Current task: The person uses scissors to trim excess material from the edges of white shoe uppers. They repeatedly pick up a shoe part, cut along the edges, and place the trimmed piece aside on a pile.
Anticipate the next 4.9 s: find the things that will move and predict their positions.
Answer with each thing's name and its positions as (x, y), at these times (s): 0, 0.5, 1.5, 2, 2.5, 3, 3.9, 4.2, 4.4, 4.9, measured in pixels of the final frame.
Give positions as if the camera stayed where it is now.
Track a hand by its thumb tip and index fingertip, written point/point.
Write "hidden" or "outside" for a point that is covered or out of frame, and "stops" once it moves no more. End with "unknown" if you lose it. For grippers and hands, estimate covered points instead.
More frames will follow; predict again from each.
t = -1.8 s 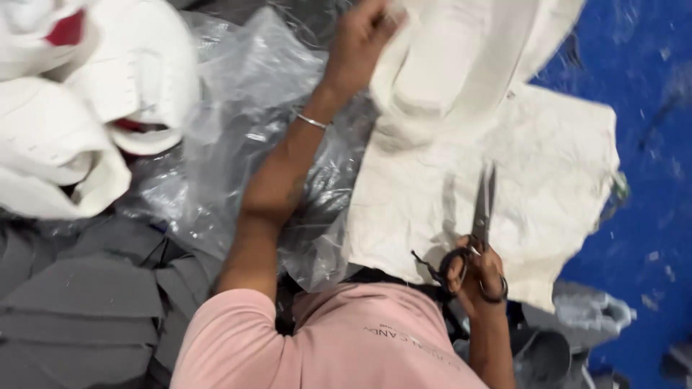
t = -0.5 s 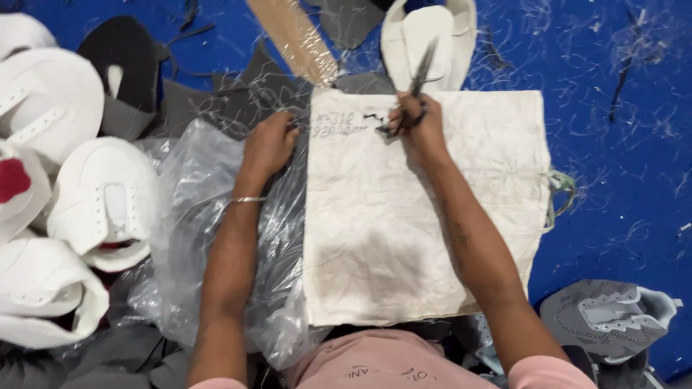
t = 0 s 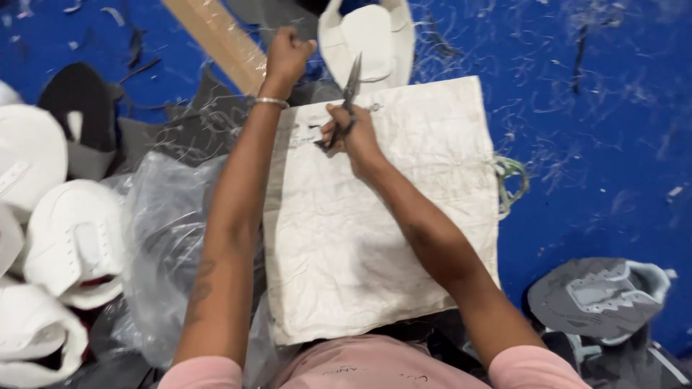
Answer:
large metal scissors with black handles: (346, 108) (359, 109) (361, 142) (358, 107) (381, 285) (375, 306) (374, 297) (413, 294) (411, 283) (387, 254)
white shoe upper with red heel patch: (368, 41) (349, 61) (308, 104) (323, 85) (350, 201) (340, 205) (326, 216) (319, 195) (281, 207) (338, 234)
right hand: (330, 107)/(329, 116) (339, 113)/(339, 112) (342, 125)/(350, 131) (349, 98)/(348, 104) (366, 292)/(372, 282) (385, 309)/(372, 312) (381, 306)/(373, 312) (420, 324)/(406, 315) (414, 324)/(404, 303) (357, 290)/(376, 257)

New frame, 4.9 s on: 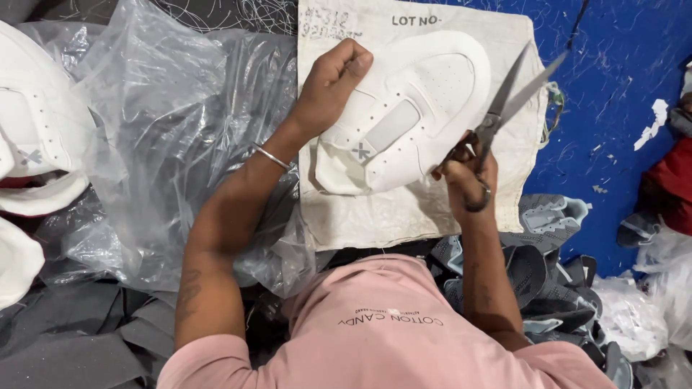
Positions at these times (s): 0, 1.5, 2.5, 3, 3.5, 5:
large metal scissors with black handles: (487, 132) (420, 180) (484, 127) (463, 131) (470, 136) outside
white shoe upper with red heel patch: (402, 110) (389, 147) (396, 99) (375, 91) (383, 98) outside
left hand: (371, 59)/(367, 73) (402, 124)/(405, 124) (382, 96)/(389, 78) (427, 151)/(430, 135) (386, 108)/(391, 62) outside
right hand: (449, 166)/(453, 138) (451, 196)/(410, 197) (452, 144)/(451, 125) (428, 151)/(426, 134) (432, 154)/(427, 139) outside

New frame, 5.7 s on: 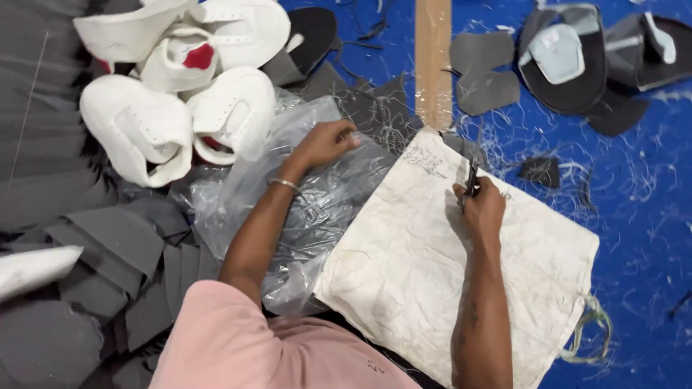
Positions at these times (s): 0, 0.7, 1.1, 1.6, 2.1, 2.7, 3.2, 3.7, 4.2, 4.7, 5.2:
large metal scissors with black handles: (474, 173) (464, 183) (463, 183) (468, 186) (463, 182) (477, 173) (480, 188) (468, 178) (440, 173) (456, 178) (485, 200)
left hand: (358, 141)/(354, 129) (354, 150)/(352, 142) (329, 164)/(330, 156) outside (509, 207)/(499, 190) (247, 13)/(246, 4) unknown
right hand: (455, 185)/(469, 190) (454, 200)/(464, 204) (456, 201)/(467, 203) (459, 204)/(469, 208) (453, 199)/(465, 198) (476, 193)/(481, 183) (467, 209)/(484, 201) (452, 196)/(471, 190) (433, 191)/(445, 184) (440, 191)/(452, 188) (476, 189)/(473, 189)

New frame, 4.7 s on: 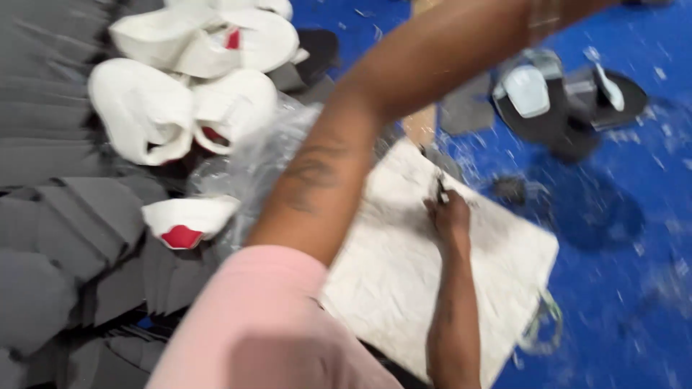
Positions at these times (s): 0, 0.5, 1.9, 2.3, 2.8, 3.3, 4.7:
large metal scissors with black handles: (441, 189) (469, 206) (509, 196) (520, 209) (498, 185) (483, 261) (413, 322)
white shoe upper with red heel patch: hidden hidden (425, 251) (323, 318) (382, 196) (416, 254) (427, 257)
white shoe upper with red heel patch: hidden (549, 202) (465, 167) (490, 174) (457, 149) (457, 149) hidden
right hand: (427, 201)/(437, 199) (462, 195)/(458, 197) (482, 204)/(489, 197) (500, 210)/(526, 201) (480, 185)/(473, 193) (452, 279)/(465, 265) (434, 337)/(400, 331)

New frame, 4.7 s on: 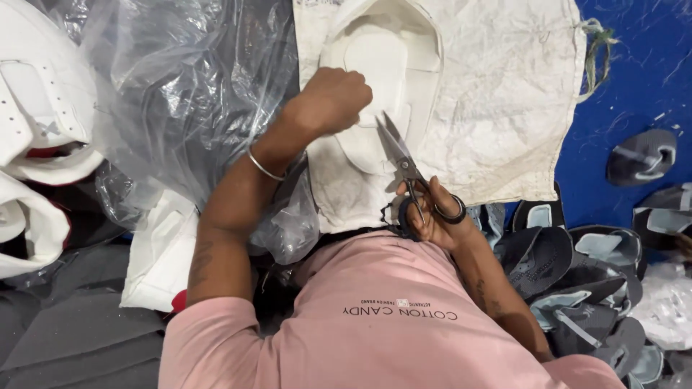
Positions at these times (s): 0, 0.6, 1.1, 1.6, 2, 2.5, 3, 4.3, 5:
large metal scissors with black handles: (409, 173) (402, 168) (420, 179) (416, 180) (406, 180) (400, 171) (407, 178) (455, 144) outside
white shoe upper with red heel patch: (383, 78) (382, 79) (382, 70) (385, 68) (380, 68) (379, 73) (382, 71) (368, 63) (368, 63)
left hand: (356, 118)/(356, 103) (375, 118)/(362, 118) (370, 127)/(370, 130) (360, 98)/(352, 102) (359, 113)/(362, 113) (357, 108)/(346, 106) (357, 112)/(351, 115) unknown
right hand: (439, 177)/(401, 191) (425, 173)/(392, 185) (430, 187)/(409, 193) (431, 191)/(402, 194) (416, 188)/(393, 197) (414, 175)/(389, 185) (422, 178)/(392, 191) (462, 164)/(432, 150) outside

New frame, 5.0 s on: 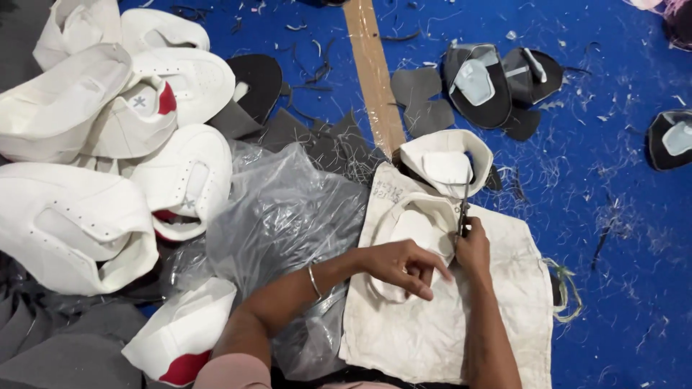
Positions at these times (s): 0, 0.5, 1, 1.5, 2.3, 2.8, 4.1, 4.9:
large metal scissors with black handles: (464, 214) (531, 208) (511, 250) (476, 287) (446, 289) (503, 264) (426, 205) (424, 192)
white shoe upper with red heel patch: (413, 238) (457, 195) (466, 213) (438, 245) (421, 216) (451, 227) (343, 156) (80, 262)
left hand: (423, 304)/(439, 281) (414, 223)/(427, 205) (422, 236)/(424, 210) (421, 232)/(419, 214) (412, 218)/(412, 193) (424, 260)/(447, 263) (314, 151)/(311, 140) (67, 270)/(45, 261)
right hand: (452, 233)/(463, 221) (503, 223)/(512, 215) (484, 249)/(484, 238) (453, 288)/(454, 287) (433, 294)/(448, 286) (474, 266)/(473, 260) (417, 200)/(412, 202) (416, 192)/(417, 192)

